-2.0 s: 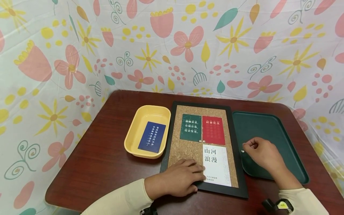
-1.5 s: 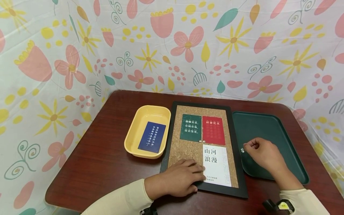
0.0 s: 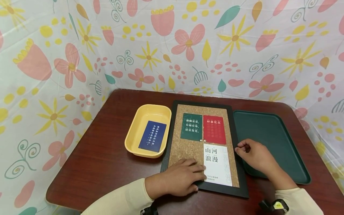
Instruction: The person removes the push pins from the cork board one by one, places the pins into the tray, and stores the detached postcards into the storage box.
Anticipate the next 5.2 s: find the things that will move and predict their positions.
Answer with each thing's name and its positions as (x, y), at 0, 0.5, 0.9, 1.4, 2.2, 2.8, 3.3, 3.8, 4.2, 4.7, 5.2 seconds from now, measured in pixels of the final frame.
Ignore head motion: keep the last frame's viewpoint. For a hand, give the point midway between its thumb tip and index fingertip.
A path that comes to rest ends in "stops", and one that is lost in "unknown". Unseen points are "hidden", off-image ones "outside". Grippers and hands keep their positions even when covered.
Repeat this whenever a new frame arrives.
white postcard with black Chinese characters: (217, 164) (217, 164) (217, 164) (217, 164) (217, 164) (218, 163) (217, 163) (217, 160) (218, 159) stops
right hand: (242, 149) (235, 150) (233, 150) (231, 148) (232, 147) (234, 153) (234, 155) (235, 153) (237, 152) stops

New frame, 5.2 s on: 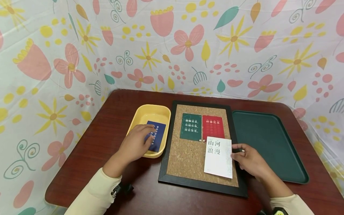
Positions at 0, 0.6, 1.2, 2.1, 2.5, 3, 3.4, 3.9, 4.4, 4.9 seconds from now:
white postcard with black Chinese characters: (218, 157) (219, 156) (219, 153) (214, 146) (211, 145) (208, 143) (205, 142) (202, 142) (200, 141) (197, 141)
left hand: (160, 134) (138, 125) (135, 127) stops
right hand: (237, 151) (238, 150) (237, 147) (234, 141) (232, 139) (228, 137) (226, 137) (222, 137) (219, 136) (217, 135)

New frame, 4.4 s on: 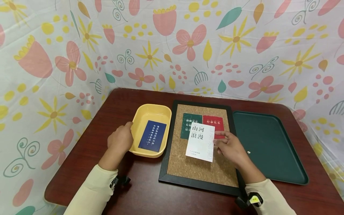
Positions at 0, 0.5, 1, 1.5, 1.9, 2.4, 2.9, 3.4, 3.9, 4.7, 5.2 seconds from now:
white postcard with black Chinese characters: (200, 142) (198, 141) (195, 140) (194, 139) (191, 138) (189, 137) (188, 137) (185, 136) (183, 136) (178, 137) (175, 137)
right hand: (220, 136) (218, 136) (215, 135) (213, 134) (211, 133) (209, 132) (207, 131) (204, 131) (202, 131) (197, 132) (195, 132)

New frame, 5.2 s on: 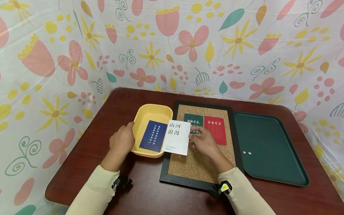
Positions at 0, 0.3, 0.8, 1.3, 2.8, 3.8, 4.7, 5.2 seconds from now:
white postcard with black Chinese characters: (176, 137) (175, 138) (172, 138) (170, 137) (165, 139) (154, 138) stops
right hand: (196, 132) (195, 132) (192, 132) (189, 132) (184, 133) (182, 134) (172, 142) (171, 142)

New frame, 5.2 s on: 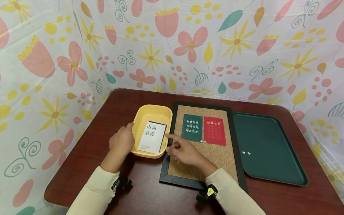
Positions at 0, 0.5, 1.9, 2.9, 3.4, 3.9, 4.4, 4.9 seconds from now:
left hand: (137, 128) (137, 128) (157, 130) (177, 135) (187, 141) (196, 144) (203, 146) (206, 144)
right hand: (171, 142) (174, 142) (189, 144) (202, 143) (210, 142) (215, 141) stops

